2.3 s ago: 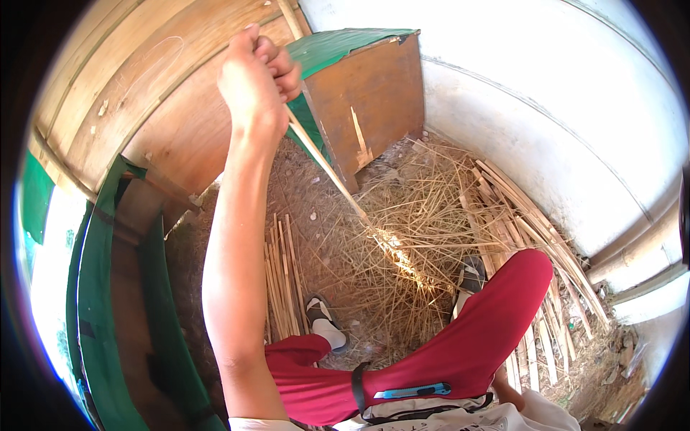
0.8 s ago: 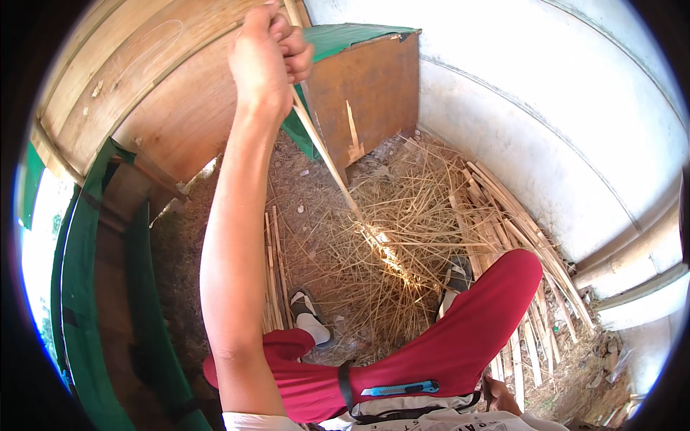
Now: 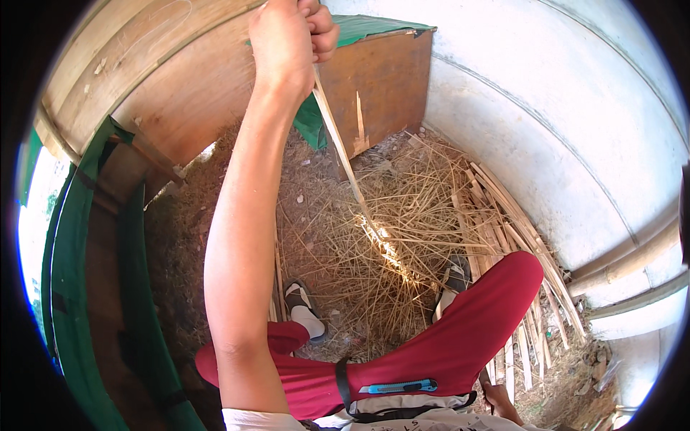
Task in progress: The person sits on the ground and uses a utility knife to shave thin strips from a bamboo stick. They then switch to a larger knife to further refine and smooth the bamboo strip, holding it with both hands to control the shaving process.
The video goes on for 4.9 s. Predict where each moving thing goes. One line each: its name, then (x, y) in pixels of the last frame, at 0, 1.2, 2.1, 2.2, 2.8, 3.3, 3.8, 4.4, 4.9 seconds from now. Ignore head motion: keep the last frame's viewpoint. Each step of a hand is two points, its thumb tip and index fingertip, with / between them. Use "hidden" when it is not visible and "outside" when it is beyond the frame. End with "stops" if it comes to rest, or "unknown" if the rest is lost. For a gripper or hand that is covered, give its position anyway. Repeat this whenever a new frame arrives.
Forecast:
long thin bamboo strip: (339, 145) (357, 141) (352, 142) (359, 143) (363, 147) (352, 139) (360, 146) (337, 157) (337, 136)
large machete knife: hidden (371, 170) (369, 173) (371, 173) (369, 163) (352, 145) (366, 208) (363, 187) (363, 185)
left hand: outside/(289, 17) outside/(316, 18) (277, 2)/(299, 26) outside/(313, 26) outside/(300, 34) (266, 1)/(274, 34) outside/(275, 33) (230, 10)/(216, 60) (252, 2)/(253, 34)
right hand: (486, 384)/(483, 394) (394, 209)/(403, 220) (390, 212)/(399, 219) (392, 214)/(400, 221) (388, 207)/(393, 219) (374, 204)/(380, 212) (382, 235)/(390, 243) (379, 230)/(385, 236) (378, 221)/(384, 231)

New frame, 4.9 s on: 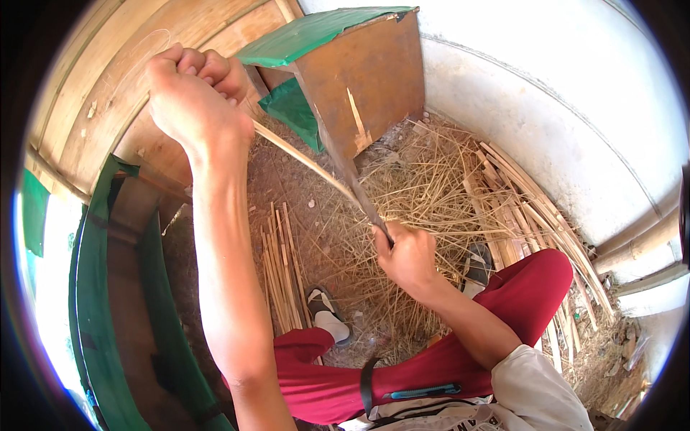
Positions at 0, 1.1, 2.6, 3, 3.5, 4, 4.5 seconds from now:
long thin bamboo strip: (302, 159) (301, 170) (276, 169) (287, 155) (292, 143) (316, 161) (314, 141)
large machete knife: (358, 192) (377, 221) (396, 231) (385, 210) (400, 202) (402, 201) (406, 196)
left hand: (176, 45)/(185, 78) (162, 78)/(167, 98) (173, 52)/(166, 98) (183, 19)/(231, 21) (192, 28)/(228, 22) (235, 48)/(239, 49) (235, 41)/(252, 27)
right hand: (378, 228)/(386, 237) (389, 249)/(398, 254) (411, 254)/(419, 260) (402, 240)/(409, 249) (412, 230)/(417, 239) (413, 230)/(419, 240) (416, 226)/(423, 237)

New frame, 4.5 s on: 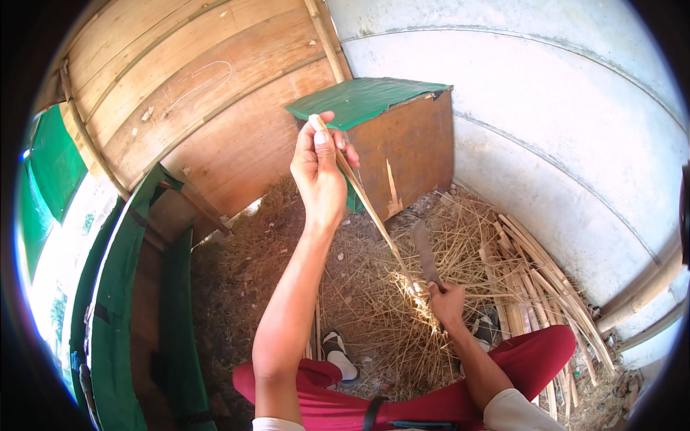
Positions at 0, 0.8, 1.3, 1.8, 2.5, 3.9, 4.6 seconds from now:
long thin bamboo strip: (369, 209) (302, 243) (405, 281) (430, 273) (431, 275) (434, 274) (457, 268)
large machete knife: (427, 259) (445, 257) (432, 244) (454, 233) (454, 232) (451, 231) (447, 227)
left hand: (325, 129)/(336, 119) (117, 274)/(131, 275) (247, 300)/(255, 299) (346, 292)/(314, 287) (362, 292)/(363, 290) (387, 294)/(385, 285) (343, 272)/(337, 262)
right hand: (432, 284)/(436, 294) (443, 268)/(440, 291) (443, 267)/(436, 291) (456, 258)/(447, 277) (456, 258)/(448, 279) (454, 259)/(446, 277) (449, 260)/(445, 278)

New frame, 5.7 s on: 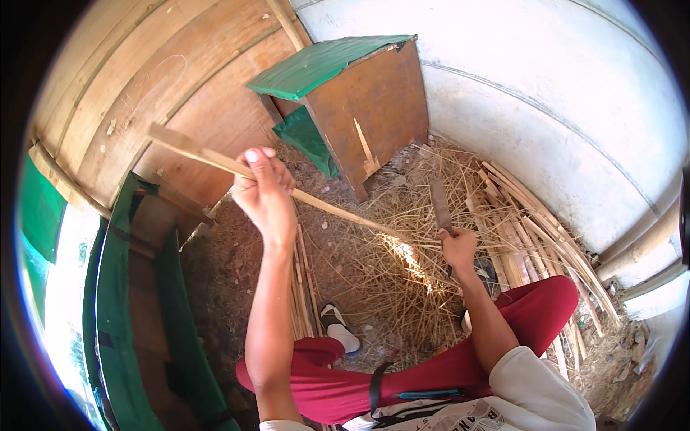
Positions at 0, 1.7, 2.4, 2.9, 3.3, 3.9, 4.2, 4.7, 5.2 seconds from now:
long thin bamboo strip: (307, 199) (317, 207) (312, 198) (313, 196) (307, 199) (303, 208) (309, 207) (323, 210) (333, 221)
large machete knife: (441, 210) (416, 268) (415, 267) (408, 260) (412, 235) (401, 223) (407, 262) (408, 250) (410, 260)
left hand: (253, 150)/(273, 157) (266, 152)/(285, 170) (259, 146)/(278, 158) (261, 146)/(279, 164) (256, 155)/(273, 171) (252, 163)/(268, 181) (258, 162)/(275, 178) (288, 153)/(293, 181) (311, 163)/(303, 197)
right hand: (441, 229)/(444, 241) (427, 291)/(434, 293) (424, 283)/(430, 285) (418, 280)/(424, 282) (414, 267)/(417, 266) (411, 251)/(415, 257) (418, 278)/(424, 281) (416, 271)/(420, 274) (419, 279)/(424, 281)

